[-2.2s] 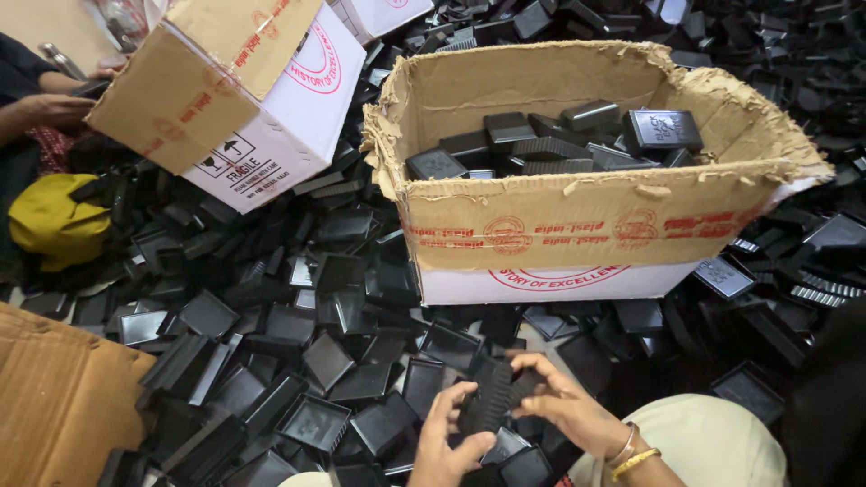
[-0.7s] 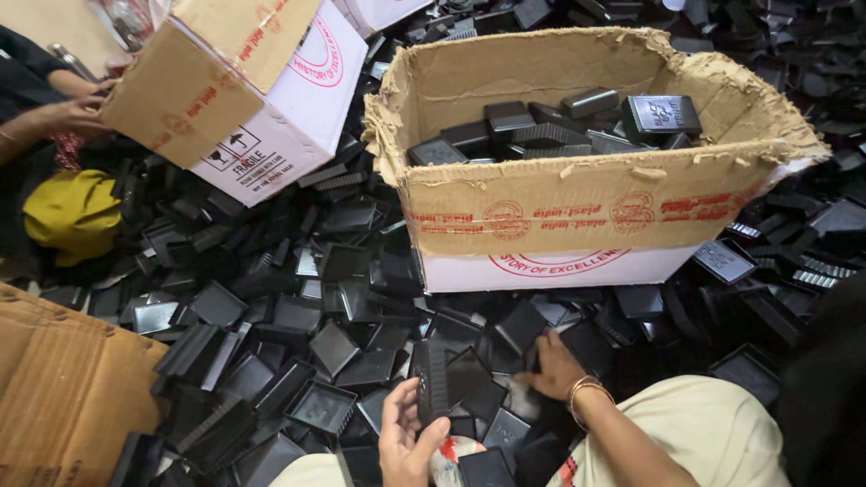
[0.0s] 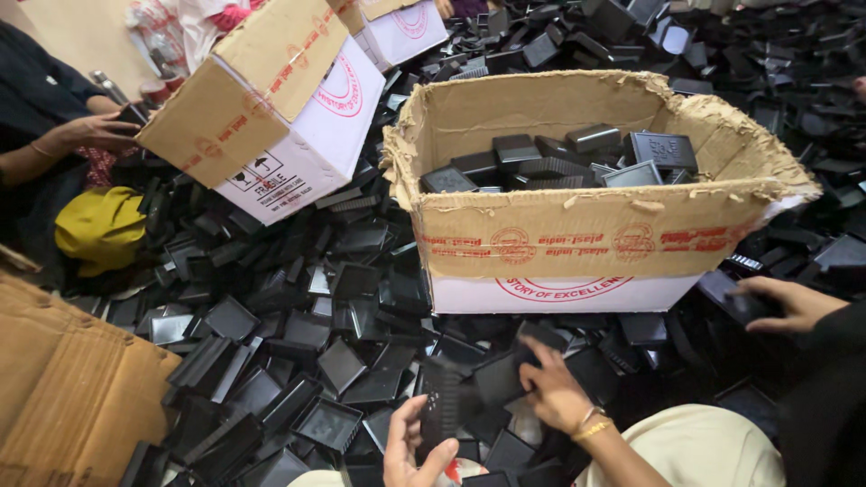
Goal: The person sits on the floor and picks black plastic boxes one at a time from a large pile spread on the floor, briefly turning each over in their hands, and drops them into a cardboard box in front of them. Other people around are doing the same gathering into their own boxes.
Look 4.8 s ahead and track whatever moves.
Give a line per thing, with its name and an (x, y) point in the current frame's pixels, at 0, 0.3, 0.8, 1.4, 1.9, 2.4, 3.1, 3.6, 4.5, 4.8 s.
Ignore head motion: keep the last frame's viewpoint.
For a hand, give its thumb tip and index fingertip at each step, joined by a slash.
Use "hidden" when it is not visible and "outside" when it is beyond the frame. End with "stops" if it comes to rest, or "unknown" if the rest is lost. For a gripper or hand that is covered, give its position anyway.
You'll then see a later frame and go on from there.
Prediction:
black plastic box: (438, 422) (484, 421) (520, 443) (568, 168) (579, 154) stops
black plastic box: hidden hidden hidden hidden hidden hidden (418, 374) (451, 403) (488, 423) (529, 439)
black plastic box: hidden hidden hidden hidden hidden hidden (589, 303) (545, 314) (522, 396) (545, 431)
left hand: (453, 445)/(424, 396) (487, 476)/(472, 420) (488, 477)/(502, 447) (460, 415)/(443, 380) outside/(640, 467) outside (432, 390)/(417, 381) (416, 394)/(423, 387) (427, 386)/(450, 383) (479, 389)/(497, 392)
right hand: (536, 395)/(530, 384) (523, 463)/(519, 408) (557, 483)/(573, 352) (610, 251)/(739, 137) outside outside (608, 323)/(608, 290) (552, 337)/(562, 285) (526, 447)/(547, 402) (541, 429)/(521, 380)

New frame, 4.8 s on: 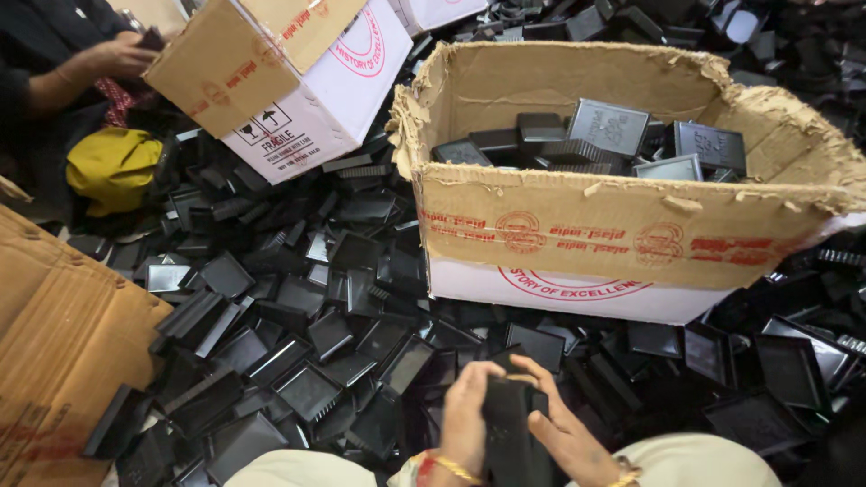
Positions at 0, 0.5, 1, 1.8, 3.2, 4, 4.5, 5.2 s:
black plastic box: (511, 426) (526, 431) (553, 421) (589, 125) stops
black plastic box: (533, 419) (543, 427) (560, 420) (607, 108) hidden hidden hidden hidden
black plastic box: hidden hidden hidden hidden (603, 383) (547, 433) (532, 439) (549, 246)
left hand: (473, 369)/(492, 373) (526, 433)/(501, 379) (556, 454)/(544, 411) (516, 451)/(510, 419) (482, 412)/(466, 386) (575, 473)/(554, 412) (568, 480)/(518, 411) (515, 286)/(522, 239)
right hand: (531, 417)/(518, 365) (562, 406)/(525, 356) (609, 416)/(567, 358) (592, 304)/(590, 273) (595, 380)/(611, 336) (578, 429)/(563, 392) (555, 455)/(536, 402) (596, 392)/(607, 345)

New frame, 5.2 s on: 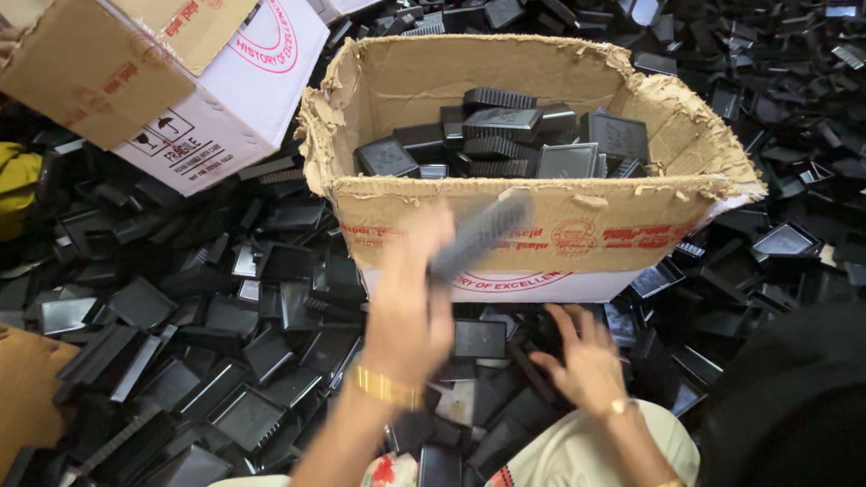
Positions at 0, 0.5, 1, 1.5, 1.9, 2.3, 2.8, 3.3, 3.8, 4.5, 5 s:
black plastic box: (480, 237) (423, 148) stops
black plastic box: hidden (599, 335) (549, 397) (501, 417) (505, 420) (521, 420) (496, 166) stops
left hand: (445, 285)/(445, 239) (481, 369)/(467, 339) (472, 365)/(447, 328) (480, 444)/(479, 389) (515, 468)/(501, 410) (484, 443)/(483, 399) (502, 244)/(513, 213) (482, 421)/(505, 372) (435, 390)/(447, 338) (510, 425)/(489, 389) (509, 450)/(520, 401)
right hand: (538, 368)/(545, 322) (584, 344)/(612, 320) (577, 399)/(586, 352) (545, 424)/(539, 373) (542, 451)/(542, 376) (548, 429)/(539, 386) (492, 484)/(484, 433) outside/(495, 474) (532, 393)/(536, 356) (513, 429)/(529, 353) (513, 443)/(529, 354)

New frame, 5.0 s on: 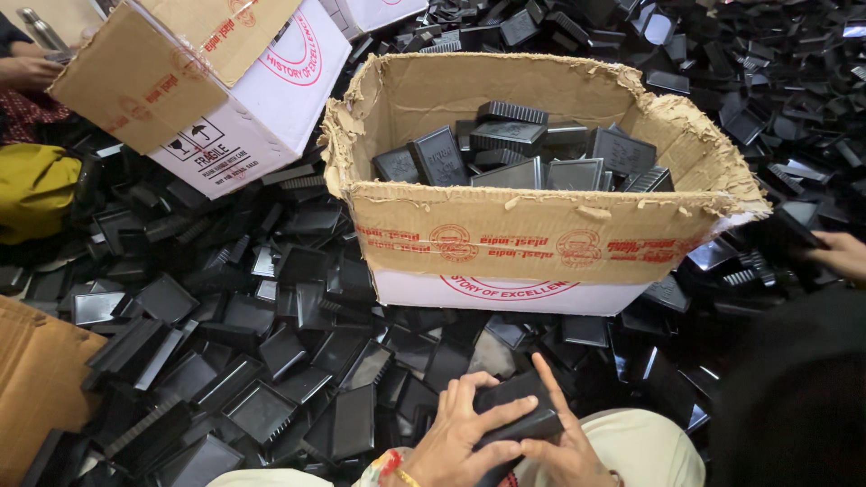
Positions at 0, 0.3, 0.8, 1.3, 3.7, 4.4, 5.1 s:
black plastic box: (517, 410) (516, 422) (525, 398) (492, 116) (435, 107) stops
black plastic box: hidden hidden hidden hidden hidden (421, 411) (473, 409)
left hand: (515, 455)/(527, 407) (511, 462)/(522, 406) (498, 424)/(491, 387) (449, 205)/(442, 166) (461, 400)/(449, 358) (414, 433)/(415, 360) (487, 457)/(462, 364)
right hand: (519, 449)/(537, 362) (525, 461)/(541, 364) (545, 406)/(540, 359) (558, 302)/(581, 299) (504, 426)/(501, 402) (487, 485)/(489, 456) (484, 452)/(502, 368)

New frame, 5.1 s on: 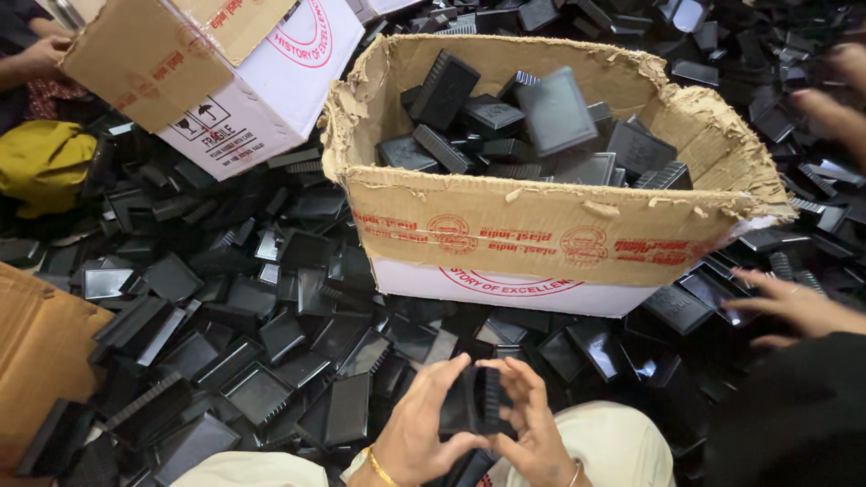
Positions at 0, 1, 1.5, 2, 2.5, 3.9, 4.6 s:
black plastic box: (474, 400) (514, 67) (481, 133) stops
black plastic box: hidden hidden (483, 372) (520, 361) (564, 349) (486, 395) (485, 391)
left hand: (483, 449)/(462, 356) (473, 180)/(454, 123) (395, 391)/(411, 355) (367, 377)/(359, 361) (480, 420)/(467, 402) (491, 439)/(489, 384) (492, 438)/(490, 383)
right hand: (481, 444)/(504, 362) (484, 402)/(507, 376) (484, 403)/(491, 365) (509, 375)/(547, 346) (553, 358)/(603, 340) (503, 408)/(495, 342) (507, 434)/(497, 349)

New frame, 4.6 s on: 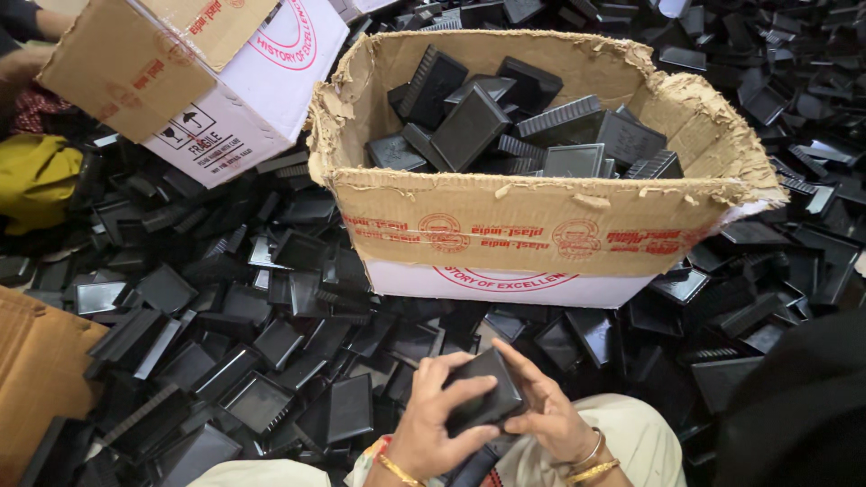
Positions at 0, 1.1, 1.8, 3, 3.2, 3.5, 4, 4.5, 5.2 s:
black plastic box: (483, 390) (381, 130) (381, 130) (381, 130) (381, 130) (381, 130) (381, 130) (381, 130) hidden
black plastic box: hidden hidden (434, 387) (528, 372) (537, 374) (535, 373) (535, 371) (546, 366) (392, 95)
left hand: (494, 435)/(490, 379) (457, 387)/(481, 349) (476, 452)/(456, 392) (547, 410)/(519, 362) (551, 410)/(527, 358) (541, 403)/(526, 352) (551, 418)/(526, 349) (534, 402)/(527, 359) (509, 403)/(497, 372)
right hand: (510, 430)/(497, 344) (513, 383)/(512, 364) (541, 343)/(539, 343) (595, 355)/(555, 328) (597, 359)/(562, 331) (591, 363)/(558, 331) (590, 362)/(552, 328) (605, 343)/(573, 344) (561, 362)/(556, 338)

